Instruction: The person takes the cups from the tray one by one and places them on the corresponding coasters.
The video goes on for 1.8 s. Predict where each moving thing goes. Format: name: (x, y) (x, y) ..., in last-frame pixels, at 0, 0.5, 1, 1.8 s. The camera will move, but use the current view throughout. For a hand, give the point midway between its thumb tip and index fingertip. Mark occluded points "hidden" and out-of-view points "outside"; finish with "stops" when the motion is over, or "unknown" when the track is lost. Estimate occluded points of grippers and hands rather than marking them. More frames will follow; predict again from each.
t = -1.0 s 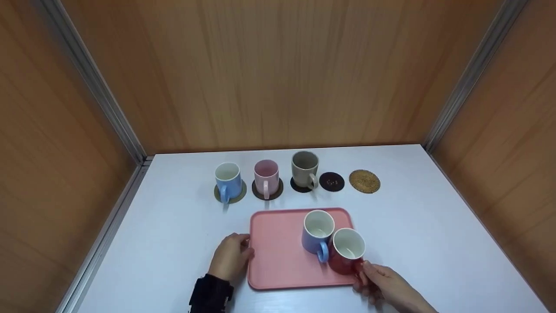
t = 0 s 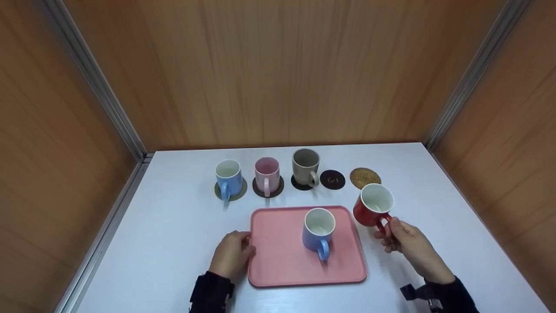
red mug: (373, 205) (351, 170) (337, 167) (333, 169)
right hand: (383, 226) (357, 182) (341, 177) (337, 179)

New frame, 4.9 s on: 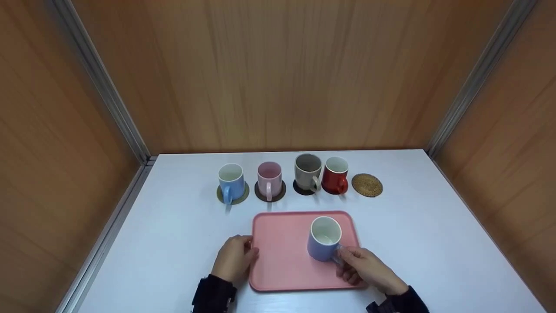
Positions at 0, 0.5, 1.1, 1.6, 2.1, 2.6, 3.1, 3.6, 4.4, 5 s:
blue mug with white interior: (325, 238) (325, 239) (325, 239) (325, 239) (325, 239) (325, 239) (325, 240) (330, 234) (377, 171) (380, 167)
right hand: (334, 258) (336, 259) (337, 258) (337, 258) (338, 258) (337, 258) (338, 258) (346, 250) (381, 187) (381, 178)

